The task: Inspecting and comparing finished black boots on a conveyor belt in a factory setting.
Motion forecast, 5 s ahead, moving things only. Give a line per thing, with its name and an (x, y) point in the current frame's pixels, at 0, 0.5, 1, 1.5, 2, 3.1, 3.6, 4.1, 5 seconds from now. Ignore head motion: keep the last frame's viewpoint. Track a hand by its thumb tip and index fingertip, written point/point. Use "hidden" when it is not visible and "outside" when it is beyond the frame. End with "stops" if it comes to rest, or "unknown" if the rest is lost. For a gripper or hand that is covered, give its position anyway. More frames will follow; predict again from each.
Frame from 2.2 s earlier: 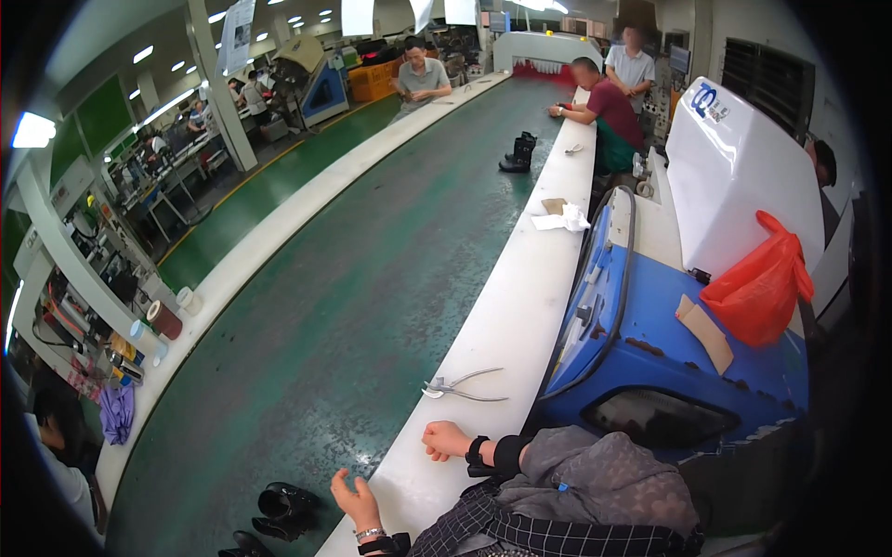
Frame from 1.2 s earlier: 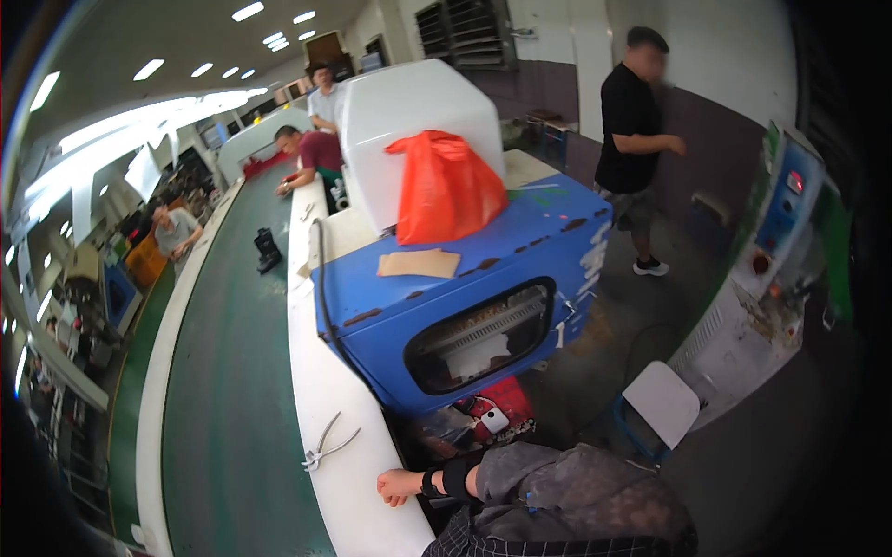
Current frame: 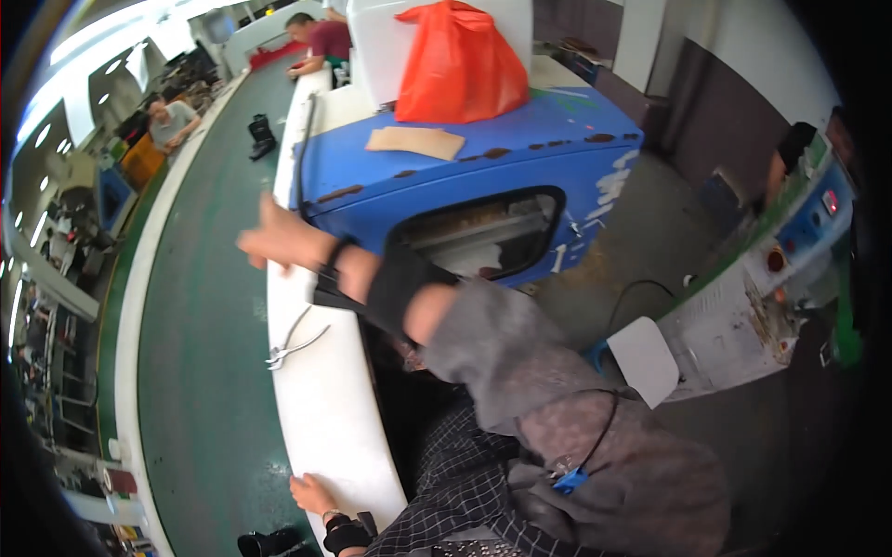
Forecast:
left hand: (305, 476)/(292, 479) (317, 462)/(300, 460) (312, 469)/(295, 473) (317, 465)/(298, 469) (313, 468)/(303, 459) (317, 461)/(302, 472) (322, 463)/(298, 473) (320, 459)/(309, 468) (326, 459)/(305, 479)
right hand: (257, 255)/(273, 215) (406, 394)/(407, 395) (537, 391)/(538, 388) (515, 388)/(517, 385) (519, 389)/(522, 387) (522, 388)/(526, 387) (522, 380)/(526, 380) (219, 177)/(231, 139) (363, 444)/(325, 423)

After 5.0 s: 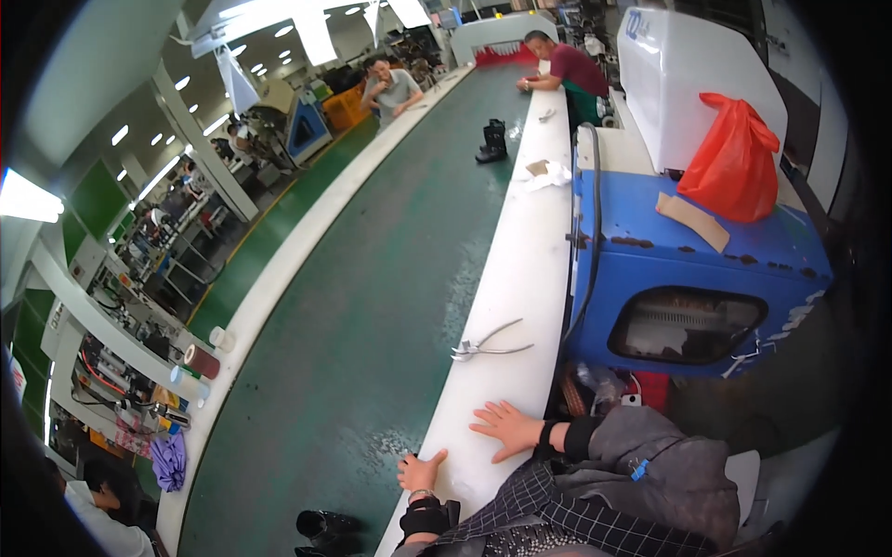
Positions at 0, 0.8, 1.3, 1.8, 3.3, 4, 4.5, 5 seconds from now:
black buckled boot: (492, 148) (492, 148) (492, 148) (492, 148) (492, 148) (492, 148) (482, 258) (481, 258)
black buckled boot: (495, 132) (495, 132) (495, 132) (495, 132) (495, 132) (495, 132) (478, 236) (474, 241)
left hand: (447, 454)/(410, 460) (446, 453)/(409, 461) (449, 454)/(410, 464) (451, 455)/(412, 467) (451, 459)/(404, 478) (448, 468)/(399, 476) stops
right hand: (495, 458)/(473, 424) (491, 457)/(468, 422) (492, 457)/(468, 423) (482, 434)/(465, 415) (477, 253)/(482, 246) (478, 198)/(486, 183) (465, 225)/(464, 200) (465, 226)/(466, 210)

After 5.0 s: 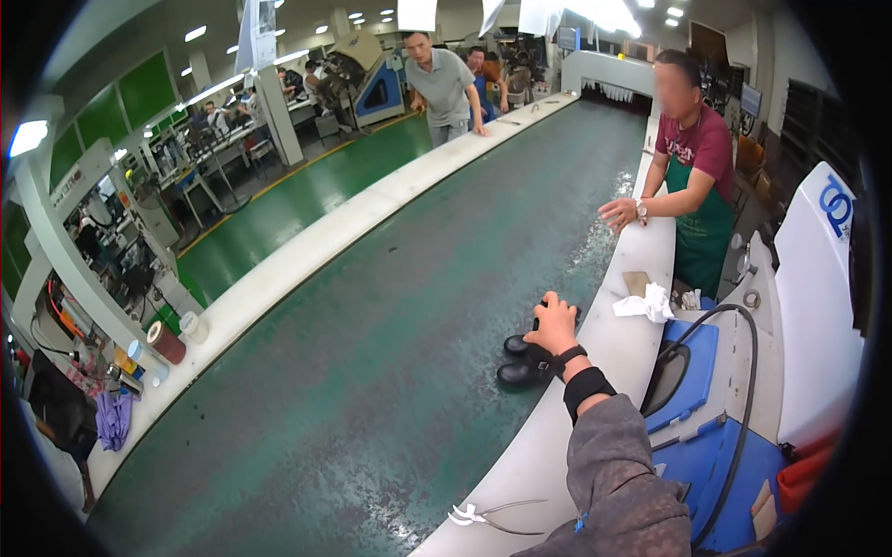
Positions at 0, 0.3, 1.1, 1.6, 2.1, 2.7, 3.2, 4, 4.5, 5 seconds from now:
black buckled boot: (527, 370) (527, 374) (521, 380) (521, 382) (521, 382) (509, 380) (400, 465) outside outside outside
black buckled boot: (527, 343) (528, 343) (525, 349) (523, 349) (520, 352) (514, 361) (421, 476) outside outside outside
left hand: outside outside outside outside outside outside outside/(338, 555) outside outside outside
right hand: (530, 339)/(539, 317) (534, 356)/(542, 334) (537, 357)/(540, 345) (537, 357)/(540, 345) (535, 354)/(540, 340) (512, 351)/(516, 348) (430, 474)/(439, 466) outside outside outside

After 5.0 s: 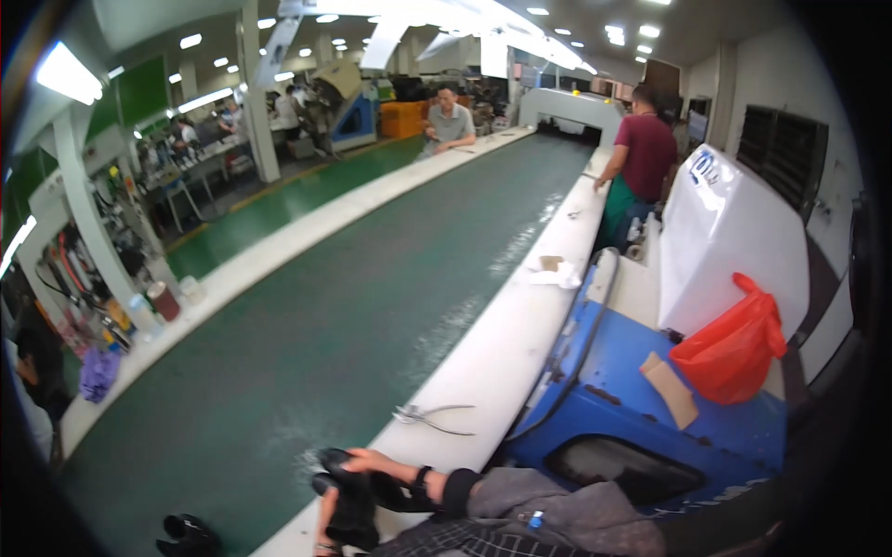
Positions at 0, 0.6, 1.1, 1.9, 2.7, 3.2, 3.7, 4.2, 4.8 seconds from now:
black buckled boot: (348, 510) (313, 522) (311, 529) (310, 531) (321, 524) (301, 473) (288, 467) (279, 473) (279, 482)
black buckled boot: (374, 480) (378, 460) (393, 463) (390, 468) (368, 470) (326, 431) (353, 412) (362, 397) (365, 404)
left hand: (331, 490)/(353, 478) (302, 489)/(321, 478) (289, 490)/(320, 466) (291, 495)/(318, 481) (301, 498)/(317, 490) (284, 498)/(298, 479) (286, 497)/(296, 488) (277, 500)/(289, 491) (278, 507)/(286, 496)
right hand: (346, 464)/(338, 459) (340, 447)/(341, 466) (365, 442)/(340, 463) (367, 446)/(358, 463) (353, 456)/(344, 462) (356, 441)/(340, 441) (364, 445)/(366, 445) (356, 396)/(370, 398) (351, 406)/(373, 403)

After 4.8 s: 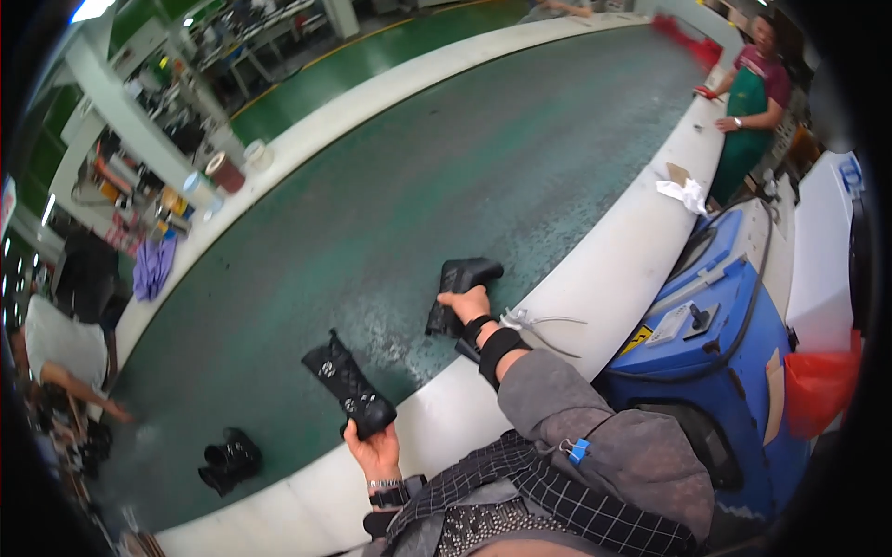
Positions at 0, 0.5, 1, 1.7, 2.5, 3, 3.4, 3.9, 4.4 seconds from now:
black buckled boot: (350, 386) (359, 401) (432, 424) (375, 374) (358, 374) stops
black buckled boot: (459, 292) (451, 393) (488, 453) (462, 354) (421, 344) stops
left hand: (347, 421)/(356, 405) (341, 420)/(366, 395) (395, 422)/(418, 402) (358, 417)/(371, 404) (367, 424)/(371, 404) (368, 422)/(372, 406) (369, 422)/(374, 406) (371, 423)/(375, 404) (376, 428)/(368, 408)
right hand: (443, 295)/(467, 292) (451, 395)/(450, 395) (455, 395)/(456, 374) (491, 340)/(465, 343) (455, 361)/(437, 357) stops

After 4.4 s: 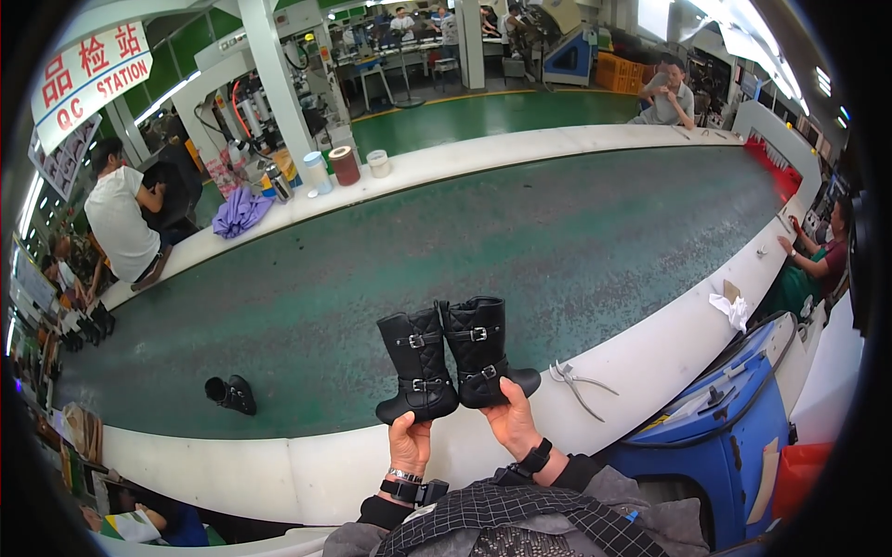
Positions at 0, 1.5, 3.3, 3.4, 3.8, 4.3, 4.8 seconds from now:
black buckled boot: (418, 366) (605, 312) (602, 313) (603, 314) (717, 251) (756, 268) (753, 268)
black buckled boot: (481, 355) (674, 339) (665, 342) (665, 343) (765, 306) (791, 331) (790, 330)
left hand: (410, 414)/(409, 396) (574, 358)/(582, 334) (571, 352)/(577, 334) (571, 352)/(578, 334) (677, 282)/(681, 273) (715, 293)/(718, 288) (711, 295)/(716, 288)
right hand: (506, 379)/(491, 370) (673, 383)/(668, 359) (664, 380)/(656, 359) (665, 381)/(657, 359) (755, 351)/(751, 331) (780, 374)/(777, 352) (779, 374)/(776, 352)

